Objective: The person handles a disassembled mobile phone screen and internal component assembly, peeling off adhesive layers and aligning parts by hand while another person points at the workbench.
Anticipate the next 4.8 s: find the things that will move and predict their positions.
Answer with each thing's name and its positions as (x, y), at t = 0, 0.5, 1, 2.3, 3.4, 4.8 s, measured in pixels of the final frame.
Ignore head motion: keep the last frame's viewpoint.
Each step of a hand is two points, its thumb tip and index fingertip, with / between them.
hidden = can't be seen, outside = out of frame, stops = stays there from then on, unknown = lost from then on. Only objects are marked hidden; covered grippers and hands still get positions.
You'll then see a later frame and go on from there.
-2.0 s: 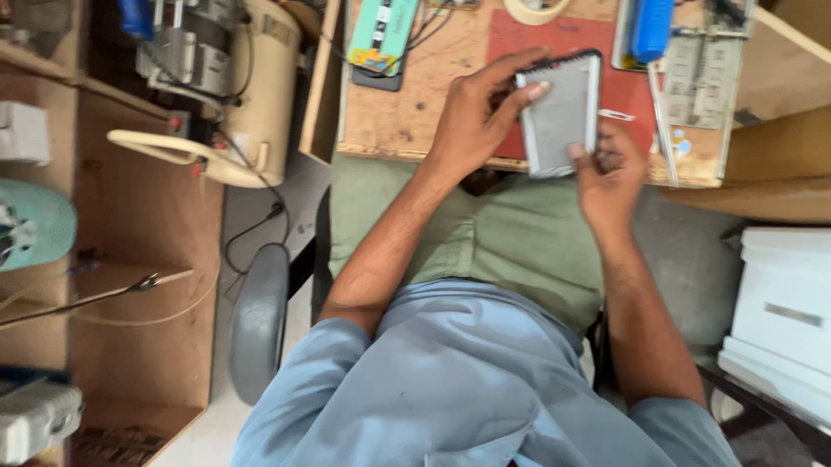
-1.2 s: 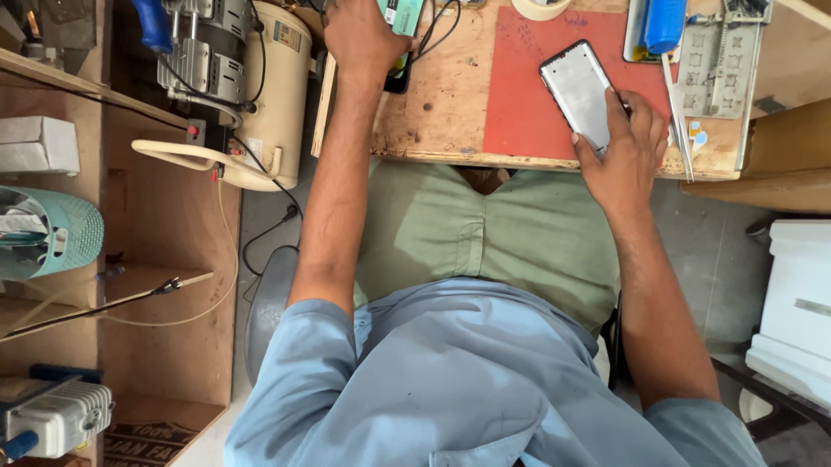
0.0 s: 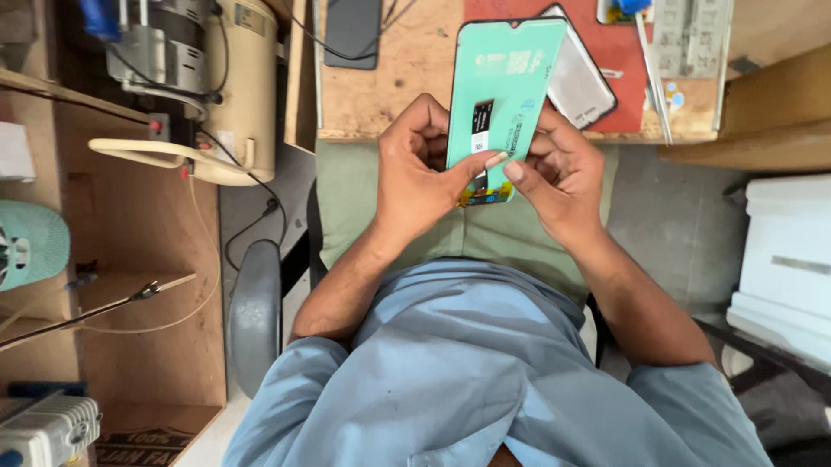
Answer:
mint-green phone screen panel with flex cable: (501, 109) (531, 129) (525, 132) (564, 114) (583, 112) (583, 112)
left hand: (495, 149)/(458, 137) (470, 119)/(477, 99) (472, 115)/(468, 110) (501, 178)/(500, 167) (520, 203)/(524, 171) (504, 198)/(516, 162)
right hand: (509, 162)/(520, 100) (538, 173)/(550, 133) (531, 173)/(544, 135) (561, 161)/(576, 125) (541, 181)/(601, 118) (556, 172)/(598, 112)

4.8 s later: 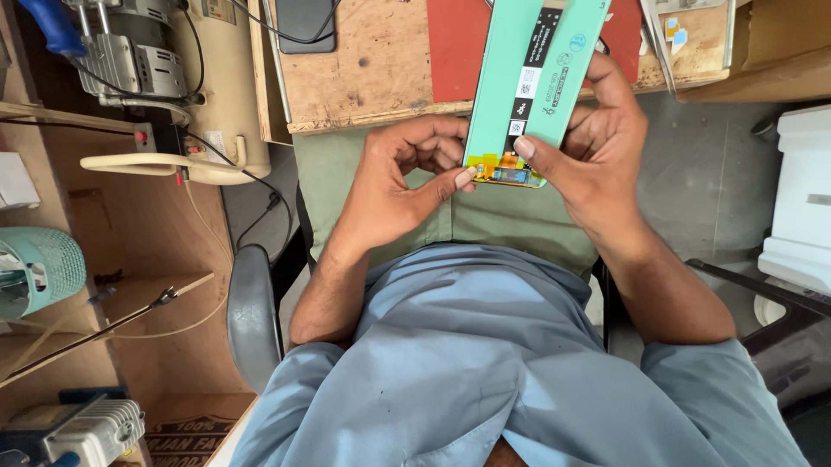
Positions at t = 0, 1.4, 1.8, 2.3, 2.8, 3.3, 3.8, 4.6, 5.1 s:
mint-green phone screen panel with flex cable: (535, 67) (609, 62) (599, 63) (583, 59) (597, 51) (604, 48) (623, 59) (602, 62) (584, 54)
left hand: (470, 174)/(477, 133) (476, 156)/(471, 160) (473, 157)/(463, 163) (464, 166)/(457, 164) (456, 161)/(453, 157) (464, 143)/(462, 161) (487, 143)/(491, 137) (479, 149)/(469, 152) (471, 156)/(468, 151)
right hand: (522, 138)/(559, 64) (540, 139)/(633, 68) (537, 136)/(625, 63) (530, 125)/(606, 52) (554, 111)/(624, 32) (564, 104)/(638, 23) (565, 122)/(664, 48) (554, 122)/(640, 52) (544, 113)/(607, 39)

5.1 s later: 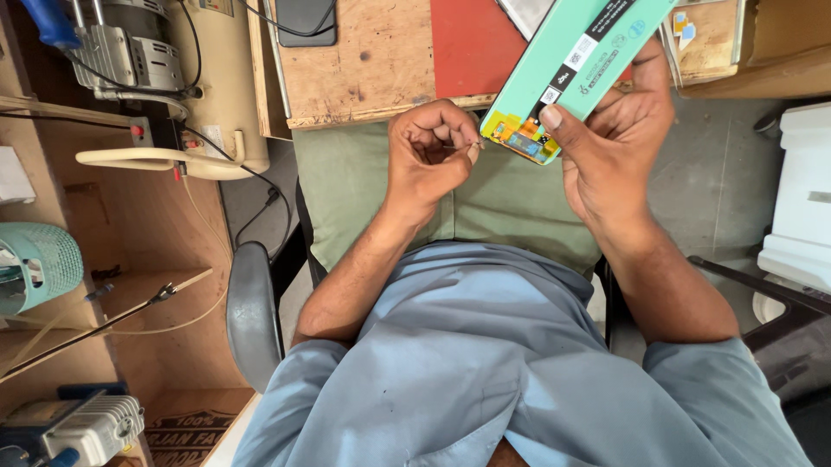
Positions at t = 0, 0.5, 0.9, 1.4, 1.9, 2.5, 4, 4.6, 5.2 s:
mint-green phone screen panel with flex cable: (586, 47) (580, 49) (578, 50) (591, 46) (626, 36) (627, 37) (633, 40) (639, 43) (619, 45)
left hand: (471, 151)/(468, 146) (472, 159)/(467, 154) (468, 156)/(466, 151) (484, 161)/(479, 159) (495, 165)/(493, 160) (502, 131)/(508, 112) (505, 121)/(508, 106) (501, 119)/(506, 115) (491, 121)/(483, 127)
right hand: (546, 107)/(609, 31) (546, 107)/(605, 31) (544, 105)/(603, 34) (554, 104)/(618, 20) (586, 82)/outside (576, 85)/(673, 4) (584, 90)/(691, 10) (583, 104)/(707, 25) (571, 101)/(684, 25)

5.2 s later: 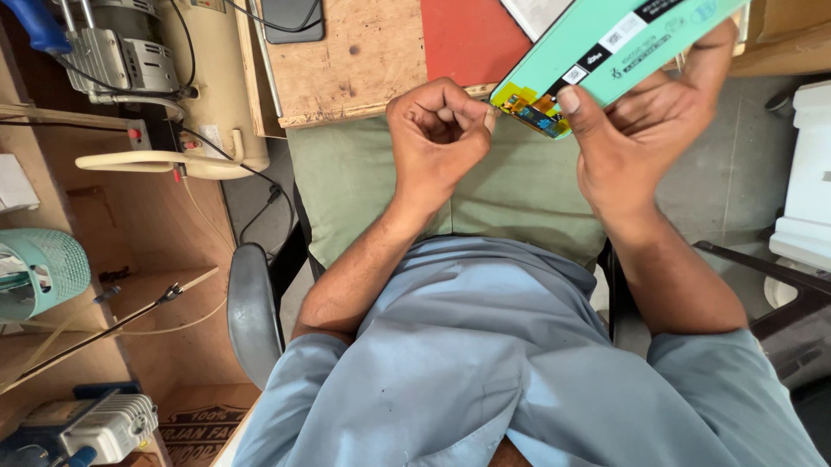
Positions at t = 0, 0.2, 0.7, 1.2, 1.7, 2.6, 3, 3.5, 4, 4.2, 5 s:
mint-green phone screen panel with flex cable: (621, 34) (609, 30) (579, 39) (612, 31) (632, 34) (632, 39) (620, 32) (605, 31) (559, 41) (550, 42) (550, 46)
left hand: (489, 116)/(481, 122) (491, 123)/(486, 121) (489, 151)/(485, 140) (472, 100)/(476, 126) (501, 114)/(505, 100) (489, 117)/(485, 121) (490, 108)/(497, 99) (489, 111)/(494, 108) (476, 137)/(458, 138) (474, 135)/(454, 139) (452, 46)/(439, 78)
right hand: (572, 93)/(688, 11) (566, 84)/outside (561, 86)/(604, 5) (586, 70)/outside (583, 83)/outside (581, 95)/(724, 16) (576, 84)/outside (565, 83)/outside (536, 91)/(600, 12) (532, 94)/(592, 15) (531, 102)/(580, 21)

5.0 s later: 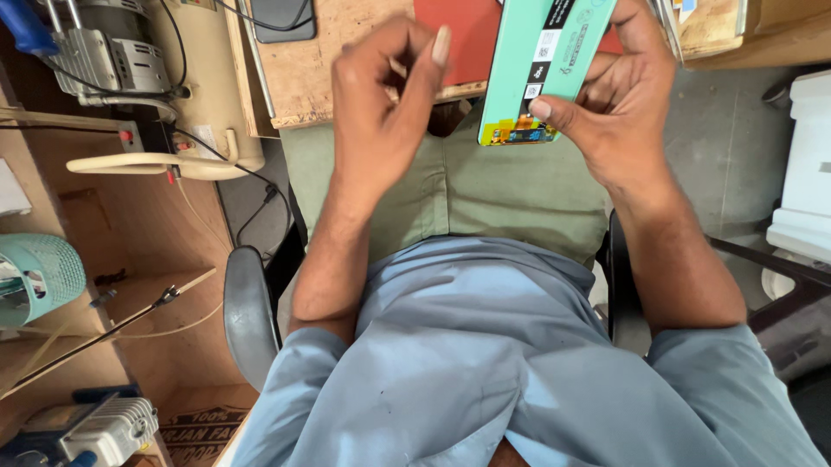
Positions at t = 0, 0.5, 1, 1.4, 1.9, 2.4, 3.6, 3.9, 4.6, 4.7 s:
mint-green phone screen panel with flex cable: (547, 39) (542, 39) (528, 40) (528, 43) (532, 41) (541, 38) (528, 33) (527, 35) (540, 32) (541, 33)
left hand: (445, 41)/(433, 74) (486, 0)/(478, 19) (476, 11)/(453, 24) (475, 14)/(449, 17) (411, 5)/(375, 33) outside (462, 51)/(459, 50) (461, 48)/(451, 51) (369, 17)/(372, 22) (352, 14)/(362, 25)
right hand: (528, 97)/(577, 12) (529, 100)/(581, 17) (519, 100)/(562, 37) (518, 102)/(561, 34) (522, 100)/(564, 29) (530, 95)/(572, 22) (520, 91)/(561, 35) (519, 92)/(557, 31) (525, 89)/(569, 26) (528, 91)/(568, 23)

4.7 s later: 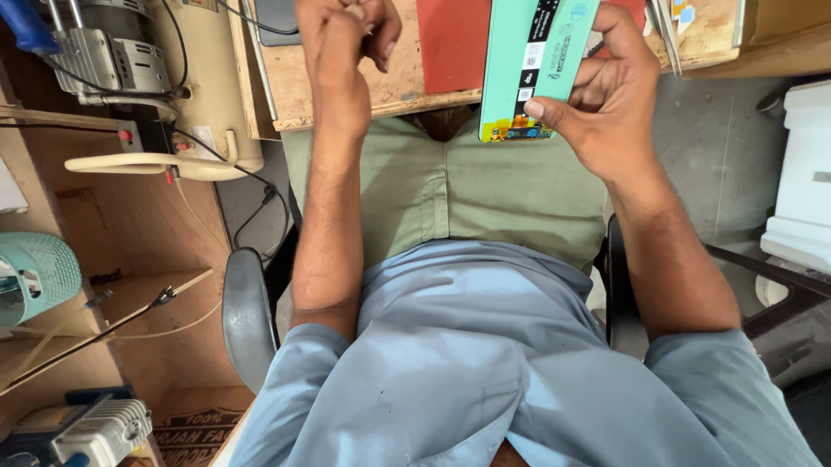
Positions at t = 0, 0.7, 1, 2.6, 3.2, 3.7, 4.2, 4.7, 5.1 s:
mint-green phone screen panel with flex cable: (539, 38) (532, 38) (529, 37) (521, 47) (545, 42) (540, 44) (535, 43) (547, 38) (542, 42)
left hand: (354, 14)/(364, 25) (473, 4)/(471, 14) (477, 4)/(462, 23) unknown
right hand: (526, 94)/(566, 29) (520, 101)/(560, 42) (521, 98)/(560, 44) (516, 106)/(549, 52) (529, 104)/(569, 25) (528, 97)/(573, 24) (522, 101)/(564, 31) (532, 96)/(578, 16) (529, 100)/(576, 21)

